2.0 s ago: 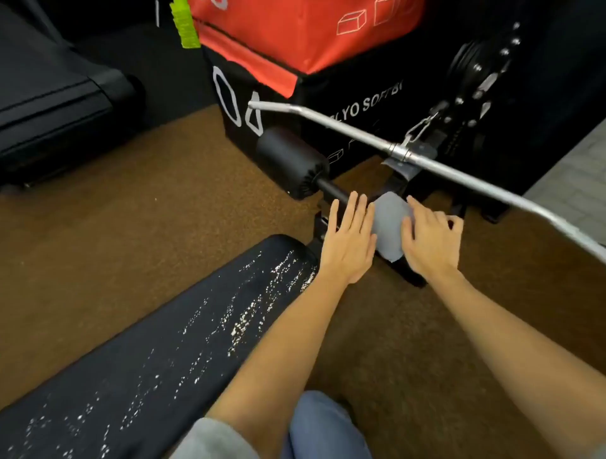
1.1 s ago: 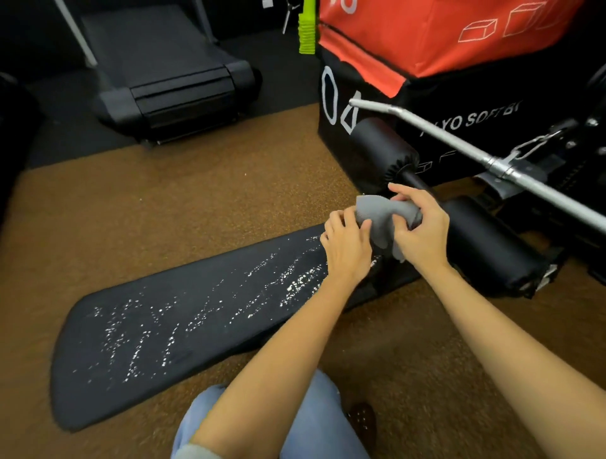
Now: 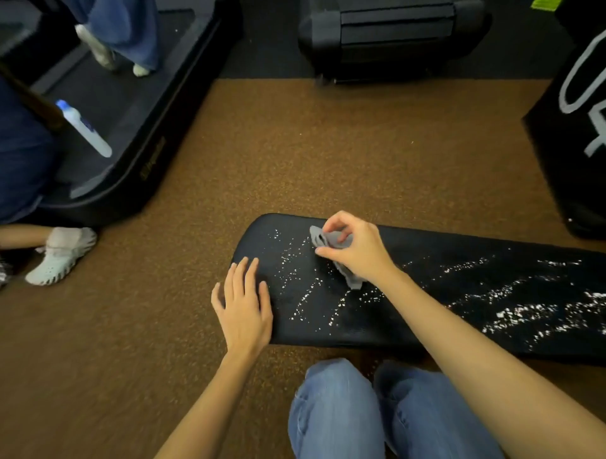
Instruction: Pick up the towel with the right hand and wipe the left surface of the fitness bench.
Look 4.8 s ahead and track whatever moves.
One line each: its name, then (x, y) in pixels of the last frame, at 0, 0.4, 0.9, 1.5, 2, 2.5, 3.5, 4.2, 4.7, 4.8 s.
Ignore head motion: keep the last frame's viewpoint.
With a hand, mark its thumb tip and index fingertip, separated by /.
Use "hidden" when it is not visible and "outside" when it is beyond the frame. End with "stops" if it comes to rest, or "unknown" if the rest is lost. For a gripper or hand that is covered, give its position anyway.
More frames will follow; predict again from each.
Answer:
small gray towel: (335, 254) (324, 255) (326, 255) (327, 251) (306, 259) (296, 251) (292, 229) (297, 251) (283, 247) (289, 229)
right hand: (317, 250)/(328, 233) (304, 274)/(308, 237) (311, 257)/(304, 235) (329, 253)/(311, 231) (311, 263)/(285, 242) (312, 250)/(283, 229) (309, 233)/(284, 208) (299, 255)/(271, 235) (291, 247)/(262, 233) (307, 230)/(281, 212)

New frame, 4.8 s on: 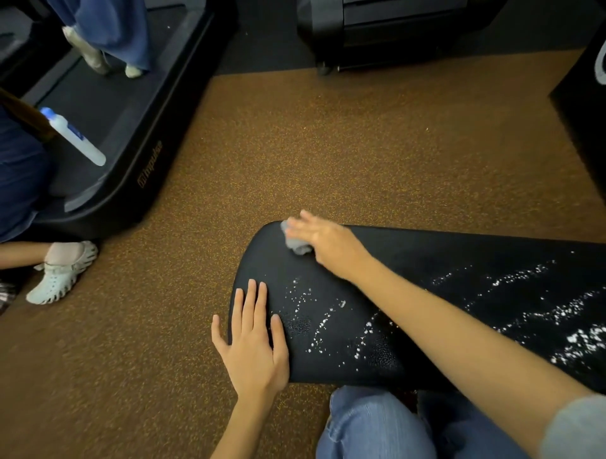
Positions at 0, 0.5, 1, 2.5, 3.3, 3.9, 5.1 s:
small gray towel: (299, 239) (302, 229) (289, 232) (286, 235) (310, 251) (287, 279) (274, 229)
right hand: (320, 239)/(289, 220) (313, 234)/(308, 216) (302, 233)/(289, 225) (303, 238)/(294, 233) (328, 257)/(316, 248) (304, 289)/(285, 277) (292, 225)/(281, 230)

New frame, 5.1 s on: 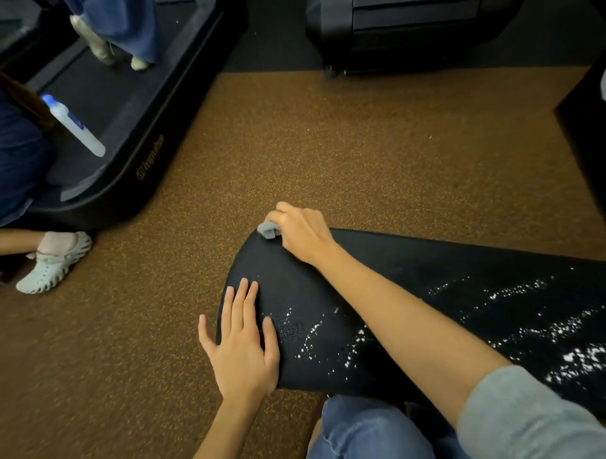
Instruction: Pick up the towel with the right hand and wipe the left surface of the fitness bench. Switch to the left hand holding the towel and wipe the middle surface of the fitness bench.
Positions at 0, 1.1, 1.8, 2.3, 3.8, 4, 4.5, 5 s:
small gray towel: (270, 229) (266, 248) (323, 244) (364, 253) (283, 268) (277, 270) (242, 269) (257, 281)
left hand: (264, 317)/(253, 284) (264, 317)/(251, 285) (263, 318)/(252, 285) (263, 318)/(252, 285) (279, 293)/(282, 246) (300, 284)/(294, 244) (241, 300)/(252, 254) (254, 314)/(268, 265)
right hand: (288, 226)/(277, 231) (278, 256)/(258, 254) (320, 251)/(298, 229) (362, 268)/(346, 235) (366, 268)/(364, 240) stops

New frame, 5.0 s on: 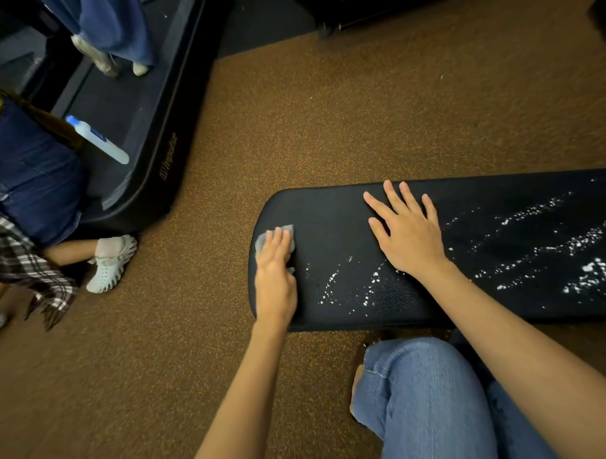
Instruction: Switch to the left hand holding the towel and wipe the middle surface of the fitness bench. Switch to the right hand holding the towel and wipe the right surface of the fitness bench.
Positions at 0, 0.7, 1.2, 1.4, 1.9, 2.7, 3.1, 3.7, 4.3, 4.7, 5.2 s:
small gray towel: (276, 244) (310, 266) (308, 262) (303, 252) (305, 276) (279, 226) (275, 241) (311, 237) (336, 241) (352, 236) (376, 258)
left hand: (278, 274)/(283, 228) (310, 297)/(324, 252) (325, 272)/(307, 243) (307, 265)/(297, 233) (309, 288)/(305, 258) (279, 241)/(271, 214) (278, 250)/(271, 222) (307, 252)/(301, 213) (337, 256)/(334, 216) (353, 243)/(349, 207) (410, 247)/(408, 207)
right hand: (374, 218)/(370, 193) (374, 218)/(370, 193) (376, 218)/(370, 193) (375, 217)/(370, 192) (374, 217)/(369, 192) (375, 217)/(370, 193) (375, 218)/(370, 193) (376, 218)/(370, 194) (375, 218)/(370, 193) (378, 217)/(369, 193) (412, 192)/(400, 178)

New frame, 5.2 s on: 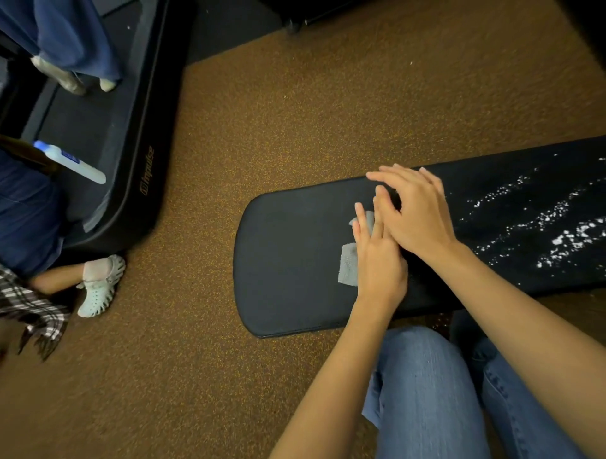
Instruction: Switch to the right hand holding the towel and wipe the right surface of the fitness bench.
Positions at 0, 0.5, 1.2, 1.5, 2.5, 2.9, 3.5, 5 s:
small gray towel: (358, 254) (367, 249) (339, 224) (360, 189) (378, 205) (357, 278) (384, 250) (398, 268)
left hand: (389, 239)/(383, 199) (308, 270)/(300, 247) (311, 271)/(306, 249) (312, 271)/(306, 249) (312, 272)/(306, 247) (311, 272)/(306, 247) (310, 273)/(305, 248) (355, 256)/(348, 232)
right hand: (384, 185)/(371, 172) (343, 266)/(371, 220) (349, 239)/(333, 223) (365, 200)/(354, 190) (405, 215)/(377, 205) (382, 279)/(348, 276) (407, 249)/(374, 245) (411, 292)/(392, 274)

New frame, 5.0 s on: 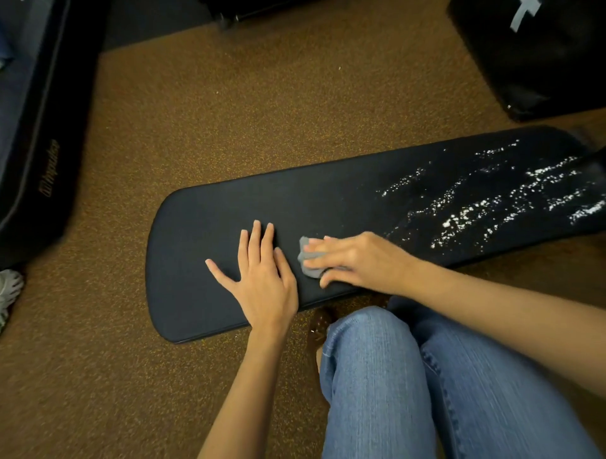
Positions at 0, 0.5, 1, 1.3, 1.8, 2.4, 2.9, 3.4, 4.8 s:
small gray towel: (313, 257) (309, 257) (309, 255) (356, 187) (358, 170) (300, 171) (309, 164) (265, 189) (419, 174)
left hand: (274, 248)/(267, 225) (274, 250)/(269, 225) (273, 251)/(269, 226) (273, 249)/(269, 226) (274, 250)/(269, 225) (274, 251)/(269, 225) (274, 251)/(269, 226) (275, 253)/(269, 225) (305, 226)/(293, 198)
right hand: (326, 279)/(309, 263) (333, 264)/(309, 268) (330, 262)/(308, 268) (365, 199)/(350, 193) (362, 178)/(358, 177) (308, 181)/(294, 177) (320, 173)/(304, 168) (278, 199)/(264, 200) (429, 193)/(410, 179)

